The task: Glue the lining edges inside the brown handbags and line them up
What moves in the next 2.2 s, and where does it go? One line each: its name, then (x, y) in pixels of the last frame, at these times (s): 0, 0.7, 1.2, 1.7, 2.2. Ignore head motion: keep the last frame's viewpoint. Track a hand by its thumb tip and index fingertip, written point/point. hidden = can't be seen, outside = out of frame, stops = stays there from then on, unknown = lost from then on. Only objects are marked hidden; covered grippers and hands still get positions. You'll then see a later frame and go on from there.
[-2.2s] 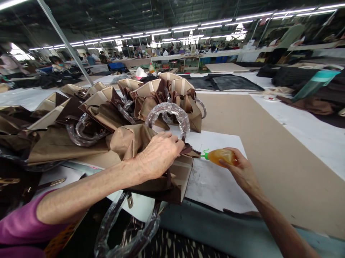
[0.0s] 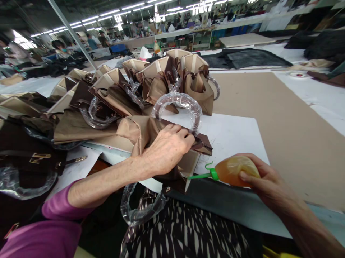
glue bottle with green nozzle: (236, 171) (243, 184) (242, 191) (245, 197) (251, 197)
right hand: (236, 172)/(233, 160) (244, 182)/(237, 172) (242, 187)/(233, 178) (244, 196)/(240, 181) (250, 200)/(251, 181)

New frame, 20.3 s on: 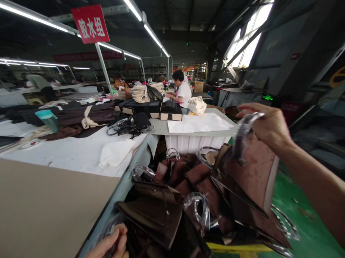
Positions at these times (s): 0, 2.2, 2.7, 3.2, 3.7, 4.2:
bunch of brown handbags: hidden hidden hidden (155, 238) outside outside
brown handbag with wrapped handles: hidden (249, 197) (243, 162) (196, 155) (219, 208) hidden
right hand: (240, 110)/(236, 110) (294, 197)/(289, 199) (263, 148)/(261, 144) (210, 111)/(213, 112) (227, 55)/(234, 34) unknown

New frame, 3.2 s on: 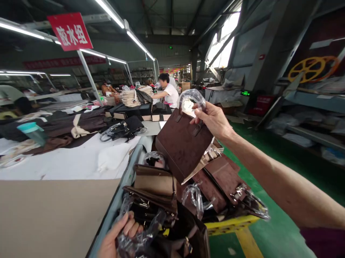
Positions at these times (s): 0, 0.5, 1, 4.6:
bunch of brown handbags: (159, 219) (162, 236) outside (159, 226)
brown handbag with wrapped handles: (184, 143) (202, 175) hidden hidden
left hand: (130, 216)/(129, 216) (136, 210)/(137, 215) (122, 212)/(138, 204) (107, 230)/(124, 225)
right hand: (191, 107)/(194, 109) (195, 68)/(194, 59) unknown

